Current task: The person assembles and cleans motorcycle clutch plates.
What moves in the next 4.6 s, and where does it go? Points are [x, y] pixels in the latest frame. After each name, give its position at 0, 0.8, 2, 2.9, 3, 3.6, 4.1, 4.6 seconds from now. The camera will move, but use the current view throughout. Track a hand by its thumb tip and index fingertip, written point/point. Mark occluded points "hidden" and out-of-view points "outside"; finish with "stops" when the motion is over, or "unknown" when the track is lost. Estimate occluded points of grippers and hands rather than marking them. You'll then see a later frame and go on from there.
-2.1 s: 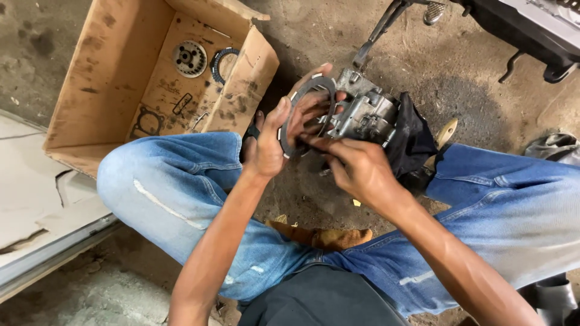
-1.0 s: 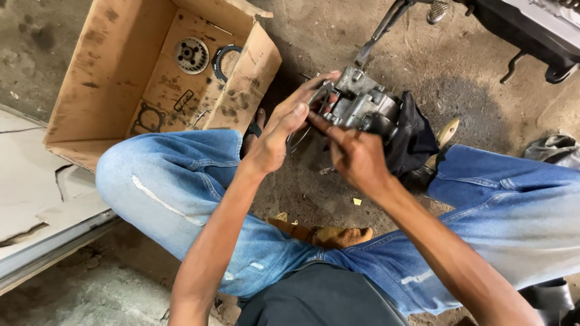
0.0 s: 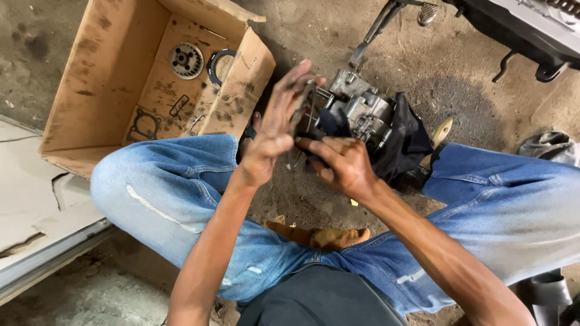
grey clutch friction plate ring: [303, 116] [294, 131] [303, 124] [307, 122] [308, 123] [303, 121] [312, 116] [298, 123]
small black wiping rag: [328, 129] [339, 117] [371, 126] [361, 125] [370, 114] [316, 169] [366, 104] [316, 185]
left hand: [292, 143]/[304, 70] [292, 121]/[322, 88] [304, 145]/[322, 89] [313, 138]/[326, 82] [314, 132]/[329, 90] [311, 132]/[321, 79] [317, 119]/[333, 87] [300, 121]/[315, 77]
right hand: [316, 160]/[306, 142] [329, 151]/[312, 130] [332, 158]/[317, 137] [332, 152]/[320, 134] [338, 143]/[321, 119] [321, 161]/[310, 146] [346, 136]/[325, 118] [320, 163]/[306, 148]

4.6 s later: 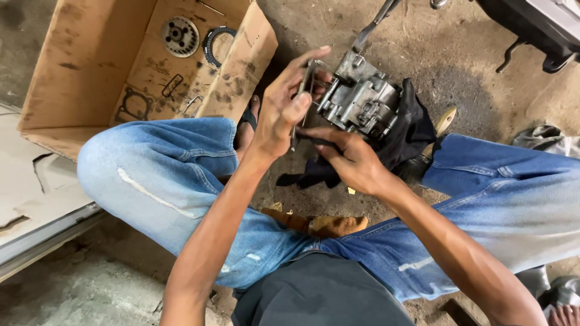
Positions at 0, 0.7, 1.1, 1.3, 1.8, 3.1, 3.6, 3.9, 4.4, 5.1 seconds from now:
grey clutch friction plate ring: [303, 104] [305, 109] [317, 109] [318, 108] [309, 120] [305, 114] [302, 106] [313, 100] [297, 101] [301, 100]
small black wiping rag: [315, 171] [315, 153] [316, 166] [325, 159] [349, 135] [326, 145] [317, 167] [325, 160] [359, 107] [315, 159]
left hand: [306, 101]/[321, 56] [300, 94]/[329, 66] [327, 115]/[344, 75] [323, 115]/[344, 76] [317, 106]/[339, 86] [309, 105]/[328, 70] [303, 110]/[312, 55] [328, 138]/[304, 49] [248, 74]/[317, 59] [316, 129]/[314, 62]
right hand: [321, 149]/[306, 133] [317, 157]/[302, 131] [316, 162]/[309, 147] [318, 160]/[308, 138] [333, 144]/[318, 124] [322, 149]/[307, 128] [314, 152]/[300, 141] [309, 163]/[306, 146] [329, 152]/[309, 126] [315, 160]/[304, 140]

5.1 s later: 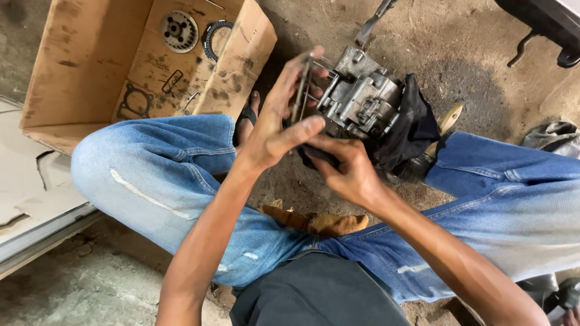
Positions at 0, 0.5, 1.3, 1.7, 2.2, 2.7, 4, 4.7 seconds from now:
grey clutch friction plate ring: [302, 98] [307, 103] [305, 102] [296, 103] [298, 103] [309, 102] stops
small black wiping rag: [317, 158] [338, 130] [330, 135] [313, 160] [322, 147] [345, 120] [321, 186] [317, 162]
left hand: [316, 129]/[316, 57] [322, 132]/[322, 73] [316, 121]/[321, 78] [312, 123]/[309, 64] [313, 120]/[314, 69] [321, 126]/[325, 77] [329, 122]/[328, 72] [322, 120]/[328, 67]
right hand: [317, 158]/[305, 139] [332, 138]/[320, 114] [330, 138]/[320, 115] [314, 161]/[305, 140] [320, 154]/[305, 129] [338, 129]/[315, 101] [320, 169]/[307, 136] [311, 165]/[303, 134]

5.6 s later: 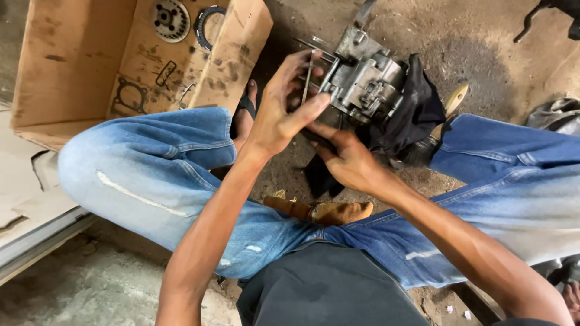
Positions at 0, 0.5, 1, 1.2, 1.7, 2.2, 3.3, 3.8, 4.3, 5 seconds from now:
grey clutch friction plate ring: [306, 88] [302, 87] [298, 91] [293, 89] [293, 94] [302, 93] [294, 93] [278, 97] [292, 92] [317, 115]
small black wiping rag: [322, 169] [325, 176] [319, 143] [322, 182] [319, 132] [320, 167] [320, 116] [322, 110] [321, 114] [337, 134]
left hand: [323, 104]/[317, 55] [314, 116]/[313, 46] [306, 103]/[313, 45] [299, 107]/[307, 41] [299, 118]/[312, 48] [315, 133]/[315, 49] [306, 112]/[305, 50] [267, 69]/[298, 67] [311, 147]/[298, 43] [349, 179]/[314, 69]
right hand: [317, 150]/[305, 122] [315, 157]/[303, 130] [321, 150]/[300, 116] [310, 160]/[289, 130] [318, 154]/[300, 116] [314, 167]/[305, 155] [334, 134]/[295, 98] [327, 129]/[294, 92] [332, 133]/[307, 96] [323, 126]/[322, 121]

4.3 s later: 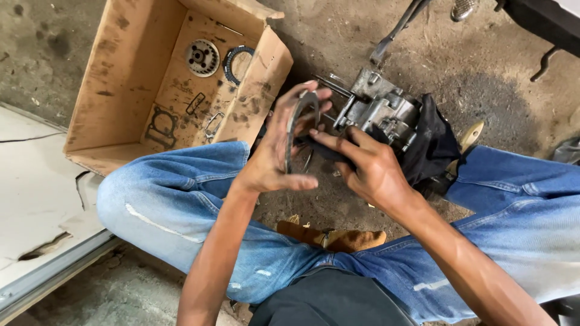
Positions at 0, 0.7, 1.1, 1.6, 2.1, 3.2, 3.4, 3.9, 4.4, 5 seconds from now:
grey clutch friction plate ring: [302, 134] [323, 158] [350, 141] [335, 148] [317, 141] [312, 131] [313, 129] [320, 131] [326, 131] [315, 130]
small black wiping rag: [332, 149] [347, 168] [372, 133] [358, 136] [346, 140] [326, 191] [337, 185] [353, 157] [348, 139] [366, 152]
left hand: [318, 186]/[308, 90] [355, 216]/[318, 124] [332, 236]/[319, 104] [329, 157]/[345, 112] [304, 135]/[333, 102] [311, 149]/[317, 96] [313, 149]/[320, 98] [318, 147]/[327, 97] [323, 148]/[328, 103] [307, 137]/[325, 96]
right hand: [342, 167]/[318, 134] [333, 161]/[333, 154] [353, 140]/[360, 128] [351, 145]/[367, 117] [349, 150]/[334, 129] [327, 178]/[318, 165] [343, 165]/[328, 149] [346, 161]/[332, 143] [352, 147]/[333, 129] [348, 169]/[323, 143]

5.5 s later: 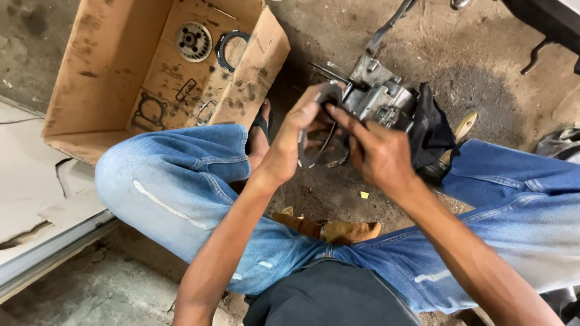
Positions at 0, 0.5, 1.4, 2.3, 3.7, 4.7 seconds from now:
grey clutch friction plate ring: [320, 125] [324, 119] [317, 122] [330, 119] [322, 119] [317, 109]
small black wiping rag: [349, 131] [335, 150] [351, 126] [342, 139] [333, 206] [343, 167]
left hand: [310, 105]/[336, 88] [300, 114]/[342, 74] [304, 112]/[348, 78] [328, 165]/[345, 85] [327, 166]/[337, 83] [322, 98]/[309, 73]
right hand: [355, 135]/[333, 108] [339, 148]/[325, 124] [350, 145]/[327, 129] [354, 153]/[333, 126] [332, 182]/[315, 162] [332, 153]/[336, 129]

